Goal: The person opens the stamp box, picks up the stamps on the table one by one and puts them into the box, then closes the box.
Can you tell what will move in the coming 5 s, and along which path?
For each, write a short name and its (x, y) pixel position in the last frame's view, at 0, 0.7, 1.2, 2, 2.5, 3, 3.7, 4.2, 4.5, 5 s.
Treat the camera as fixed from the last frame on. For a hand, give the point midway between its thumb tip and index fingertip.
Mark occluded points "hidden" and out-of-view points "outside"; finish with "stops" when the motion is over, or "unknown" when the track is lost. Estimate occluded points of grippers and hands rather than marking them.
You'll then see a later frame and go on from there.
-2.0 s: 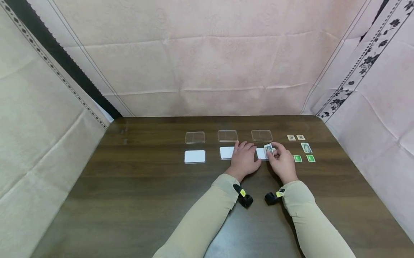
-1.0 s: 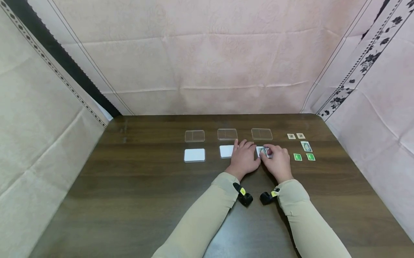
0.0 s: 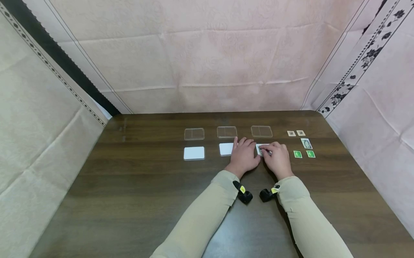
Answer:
right hand: (260, 148) (260, 148) (260, 147) (306, 137) (307, 139) (305, 140) (305, 139) (308, 138) stops

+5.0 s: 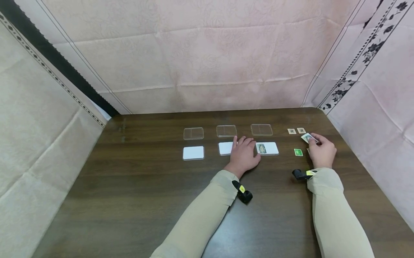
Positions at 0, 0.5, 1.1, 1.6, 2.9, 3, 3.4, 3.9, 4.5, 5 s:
white stamp with green figure: (309, 138) (303, 140) (288, 143) (276, 145) (272, 148) stops
right hand: (311, 135) (306, 139) (290, 141) (277, 144) (273, 147) (273, 146) (275, 144) (273, 127) (266, 128) (265, 128)

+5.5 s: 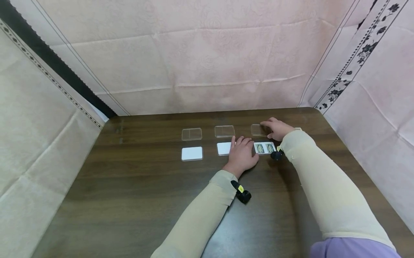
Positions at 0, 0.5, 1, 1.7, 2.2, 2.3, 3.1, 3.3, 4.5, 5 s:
clear plastic box lid: (261, 130) (265, 133) (268, 133) (270, 135) (267, 143) (265, 144) (264, 147) stops
right hand: (263, 130) (266, 133) (269, 135) (271, 137) (268, 144) (268, 145) (266, 147) stops

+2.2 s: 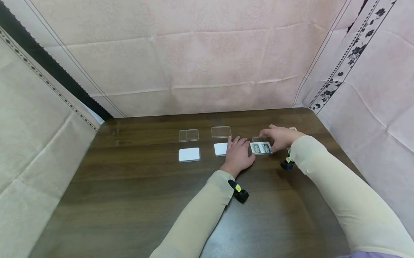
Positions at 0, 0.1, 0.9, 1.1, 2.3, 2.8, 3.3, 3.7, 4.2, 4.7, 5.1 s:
clear plastic box lid: (263, 143) (261, 144) (260, 146) (260, 147) (260, 148) (260, 147) (260, 145) (260, 134) (257, 133) stops
right hand: (264, 144) (264, 145) (262, 147) (262, 147) (262, 148) (262, 148) (262, 145) (261, 135) (259, 133) (258, 131) (257, 127)

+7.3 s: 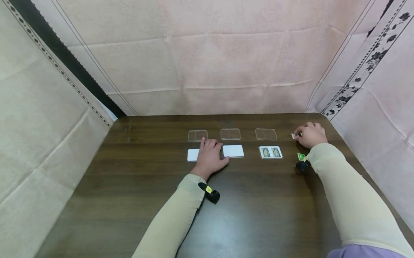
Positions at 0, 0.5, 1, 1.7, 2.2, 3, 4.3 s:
small beige stamp: (294, 135) (294, 135) (293, 135) (292, 134) (276, 133) (247, 145) (227, 150)
right hand: (294, 135) (293, 133) (293, 134) (291, 132) (275, 131) (246, 142) (226, 147)

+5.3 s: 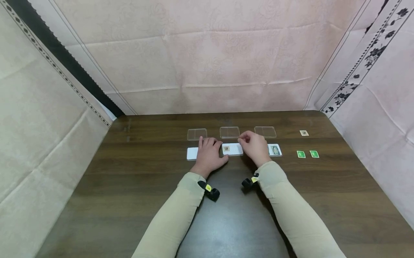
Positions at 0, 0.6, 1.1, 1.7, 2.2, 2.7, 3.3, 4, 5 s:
small beige stamp: (304, 133) (304, 133) (304, 133) (304, 132) (305, 133) (304, 132) (295, 133) (267, 139) (238, 147)
right hand: (238, 139) (291, 124) (306, 130) (305, 132) (305, 132) (305, 131) (296, 131) (267, 138) (237, 144)

